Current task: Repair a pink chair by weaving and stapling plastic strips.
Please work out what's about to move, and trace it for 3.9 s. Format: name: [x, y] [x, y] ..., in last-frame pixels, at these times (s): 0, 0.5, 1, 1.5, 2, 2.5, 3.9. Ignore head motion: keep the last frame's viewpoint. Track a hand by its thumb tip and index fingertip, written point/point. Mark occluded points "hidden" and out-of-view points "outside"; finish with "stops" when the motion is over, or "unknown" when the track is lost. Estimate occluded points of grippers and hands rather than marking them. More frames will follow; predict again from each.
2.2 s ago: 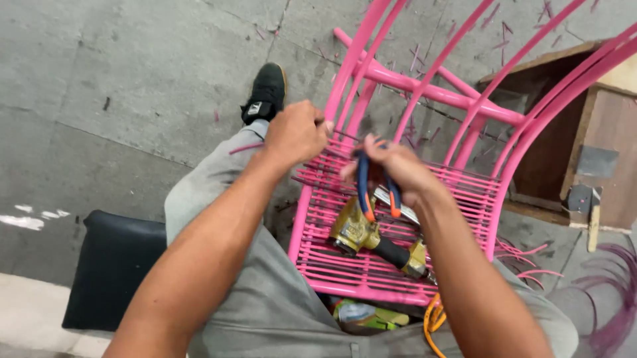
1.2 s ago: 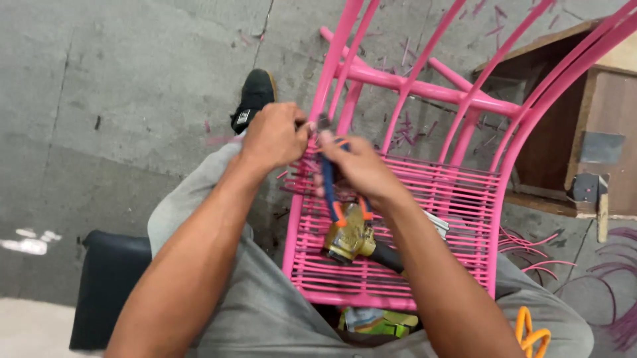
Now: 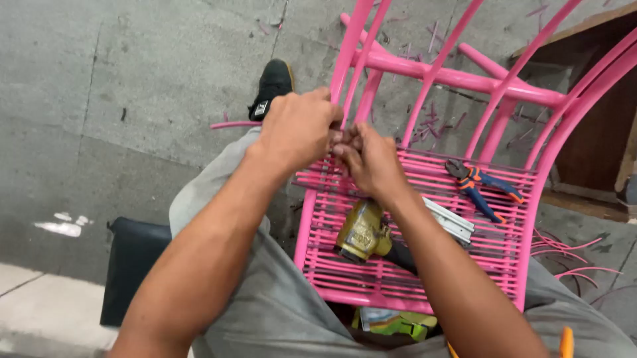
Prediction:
yellow pneumatic staple gun with orange hose: [388, 241] [388, 241] [388, 241] [388, 241] [390, 239] [390, 200] [350, 160]
short purple plastic strip: [249, 124] [257, 123] [257, 115] [258, 115] [261, 115] [257, 107] [261, 100]
left hand: [339, 131]/[335, 120] [322, 124]/[323, 121] [327, 131]/[316, 119] [326, 131]/[317, 122] [318, 131]/[316, 120] [309, 129]/[310, 116] [323, 115]/[317, 106]
right hand: [342, 145]/[341, 138] [349, 133]/[349, 125] [349, 131]/[349, 127] [350, 133]/[351, 128] [376, 257]/[402, 211] [381, 202]/[373, 209] [360, 134]/[338, 169]

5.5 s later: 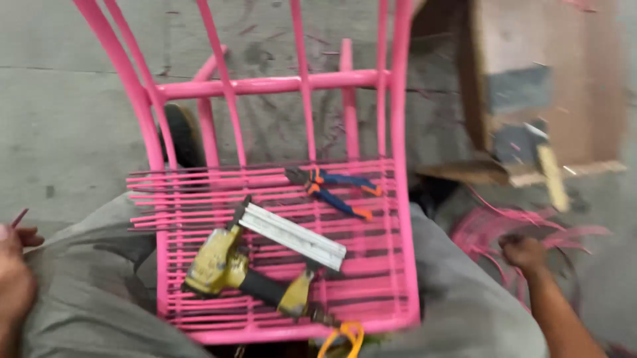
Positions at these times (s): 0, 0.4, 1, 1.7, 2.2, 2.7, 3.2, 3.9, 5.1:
short purple plastic strip: [16, 221] outside [45, 231] [26, 226] [17, 271] [141, 308] [293, 355] [447, 319] [397, 282]
long pink plastic strip: hidden hidden hidden hidden [583, 243] outside [389, 357] outside [348, 338]
left hand: outside/[23, 237] outside [54, 241]/[63, 247] [31, 236]/[30, 254] [19, 273]/[9, 267] outside outside/[313, 340] [441, 319]/[453, 307] [405, 292]/[409, 293]
right hand: [499, 236]/[497, 237] [460, 208]/[458, 198] [454, 245]/[459, 246] [434, 243]/[439, 244] [609, 291]/[594, 280] outside outside [464, 299]/[443, 282] [557, 262]/[543, 261]

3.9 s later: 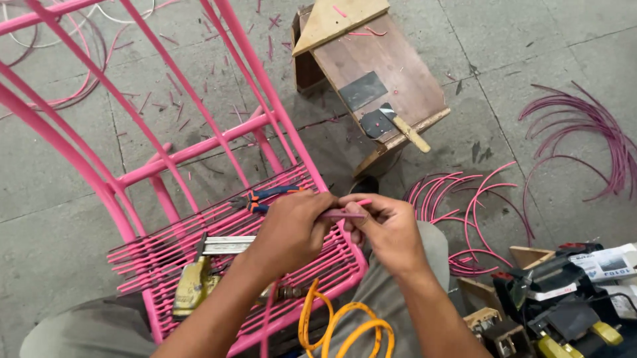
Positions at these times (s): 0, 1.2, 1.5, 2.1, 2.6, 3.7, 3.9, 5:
wooden-handled knife: [406, 129] [406, 129] [406, 129] [406, 129] [406, 129] [406, 129] [406, 129] [403, 117]
short purple plastic strip: [333, 216] [317, 219] [291, 209] [268, 193] [244, 207] [216, 238] [208, 247] [320, 59]
long pink plastic strip: [277, 273] [289, 263] [304, 205] [282, 186] [259, 200] outside outside [185, 82]
long pink plastic strip: hidden hidden hidden hidden hidden [271, 240] [274, 230] [159, 62]
left hand: [329, 217]/[334, 208] [324, 223]/[329, 224] [298, 216]/[302, 222] [278, 196]/[284, 203] [254, 207]/[263, 215] [223, 285]/[227, 271] [208, 257]/[211, 247] [298, 53]/[302, 54]
right hand: [351, 206]/[341, 204] [425, 170]/[418, 173] [438, 230]/[436, 236] [377, 231]/[374, 236] [410, 262]/[406, 265] [280, 270]/[275, 247] [337, 236]/[330, 222] [415, 123]/[420, 116]

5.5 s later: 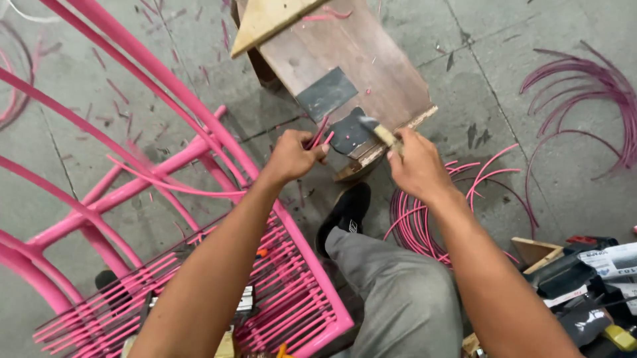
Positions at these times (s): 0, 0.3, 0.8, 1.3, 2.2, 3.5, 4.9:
wooden-handled knife: [384, 134] [385, 138] [464, 131] [490, 148] [414, 108] [361, 146] [335, 148]
short purple plastic strip: [318, 132] [322, 135] [383, 104] [365, 101] [308, 117] [304, 112] [315, 121]
long pink plastic strip: [224, 194] [224, 201] [230, 116] [302, 64] [197, 153] [217, 183] [218, 194]
long pink plastic strip: [184, 186] [190, 192] [210, 110] [309, 31] [297, 66] stops
left hand: [325, 148]/[322, 150] [329, 148]/[327, 158] [370, 105]/[363, 110] [354, 92]/[351, 95] [319, 142]/[320, 145] [310, 138]/[302, 132] [299, 147]/[298, 137]
right hand: [391, 153]/[396, 134] [386, 151]/[394, 134] [442, 130]/[446, 132] [468, 145]/[472, 144] [404, 123]/[397, 118] [366, 155]/[361, 129] [352, 162]/[340, 134]

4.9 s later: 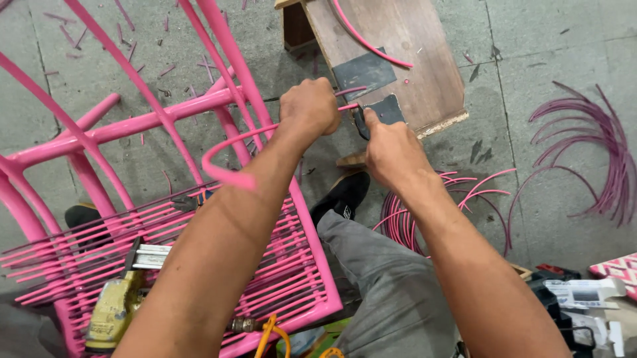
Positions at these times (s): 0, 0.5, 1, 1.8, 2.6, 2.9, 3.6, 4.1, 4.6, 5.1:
wooden-handled knife: [363, 123] [359, 127] [363, 127] [404, 126] stops
short purple plastic strip: [345, 92] [347, 97] [336, 94] [232, 191] hidden hidden hidden hidden hidden hidden
long pink plastic strip: [224, 145] [234, 143] [227, 139] [48, 317] outside outside [69, 300] [147, 222] [133, 220] [140, 228]
left hand: [322, 115]/[322, 104] [324, 123]/[323, 105] [327, 114]/[315, 106] [232, 212]/[229, 201] [228, 195]/[225, 185] [226, 194]/[223, 185] [244, 176]/[246, 174] [262, 158]/[256, 155] [261, 157]/[259, 155] [265, 157]/[261, 153]
right hand: [378, 142]/[371, 111] [371, 137]/[367, 116] [382, 141]/[370, 116] [231, 199]/[228, 177] [247, 174]/[247, 156] [251, 173]/[251, 160] [267, 166]/[267, 159] [327, 136]/[324, 126] [339, 134]/[335, 126] [357, 130]/[354, 123]

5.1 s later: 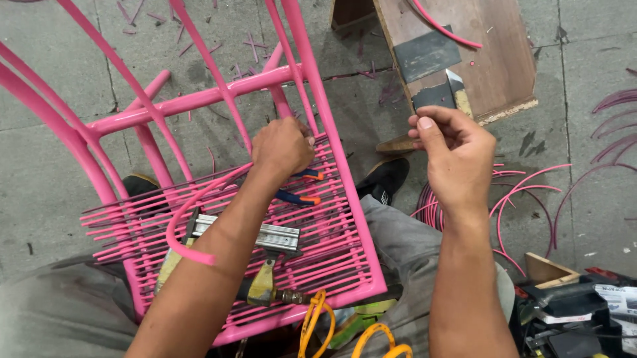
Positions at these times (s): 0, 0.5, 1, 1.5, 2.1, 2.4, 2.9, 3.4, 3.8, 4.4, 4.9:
wooden-handled knife: [461, 97] [465, 102] [462, 106] [438, 112] [433, 110] [432, 110] [428, 111] [425, 109] [421, 109] [415, 109] [489, 88]
long pink plastic strip: [189, 204] [230, 209] [285, 166] [283, 167] [286, 166] [288, 166] [285, 170] [288, 173] [280, 184] [281, 178] [215, 237]
left hand: [311, 142]/[307, 138] [368, 117]/[357, 116] [409, 99]/[401, 95] [407, 97]/[399, 92] [408, 99]/[400, 93] [406, 100]/[399, 93] [401, 101]/[393, 96] [405, 101]/[387, 91] [402, 102]/[392, 97] [398, 101]/[391, 97] [339, 132]/[331, 130]
right hand: [422, 119]/[418, 111] [456, 120]/[481, 105] [457, 117]/[475, 95] [442, 126]/[441, 107] [439, 124]/[437, 104] [438, 123]/[436, 104] [438, 127]/[437, 116] [436, 131]/[439, 123] [435, 133]/[437, 124] [425, 131]/[432, 129] [477, 116]/[499, 87]

